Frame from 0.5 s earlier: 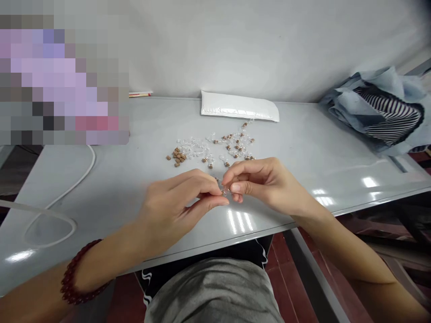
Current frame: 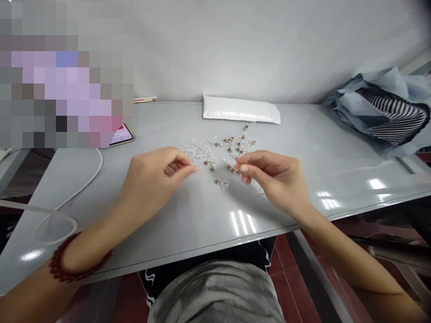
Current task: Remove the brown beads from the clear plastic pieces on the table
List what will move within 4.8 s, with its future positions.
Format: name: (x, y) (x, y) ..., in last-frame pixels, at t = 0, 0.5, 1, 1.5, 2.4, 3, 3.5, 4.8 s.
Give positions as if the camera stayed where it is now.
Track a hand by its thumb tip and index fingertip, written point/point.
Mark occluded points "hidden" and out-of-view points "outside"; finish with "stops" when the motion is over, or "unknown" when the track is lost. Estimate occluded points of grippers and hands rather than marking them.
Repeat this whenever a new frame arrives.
clear plastic piece with brown bead: hidden (257, 175) (240, 181) (225, 188) (241, 171) hidden hidden hidden
clear plastic piece with brown bead: hidden hidden hidden hidden (262, 197) (256, 190) (227, 189) hidden
left hand: (194, 166)/(186, 172) (184, 171)/(179, 178) (223, 187)/(221, 190) (223, 184)/(219, 194) (177, 157)/(174, 157) (192, 167)/(189, 169) (225, 189)/(219, 194) (179, 163)/(179, 168)
right hand: (234, 167)/(234, 169) (256, 179)/(257, 176) (244, 181)/(242, 184) (227, 185)/(226, 193) (246, 173)/(241, 180) (258, 194)/(252, 196) (226, 191)/(221, 190) (209, 154)/(206, 154)

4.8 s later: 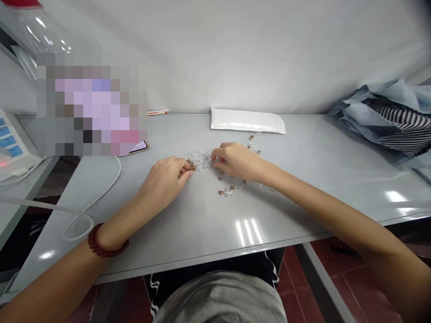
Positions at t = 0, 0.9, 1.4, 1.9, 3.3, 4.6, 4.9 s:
clear plastic piece with brown bead: (211, 161) (213, 176) (225, 165) hidden hidden hidden hidden
left hand: (188, 171)/(188, 176) (210, 176)/(207, 180) (184, 167)/(188, 166) (188, 163)/(190, 166) (175, 164)/(184, 158) (200, 166)/(201, 167) (201, 171)/(200, 179)
right hand: (216, 163)/(213, 163) (217, 179)/(211, 179) (227, 163)/(223, 165) (210, 158)/(205, 164) (231, 163)/(231, 169) (206, 162)/(207, 170) (207, 167)/(208, 177)

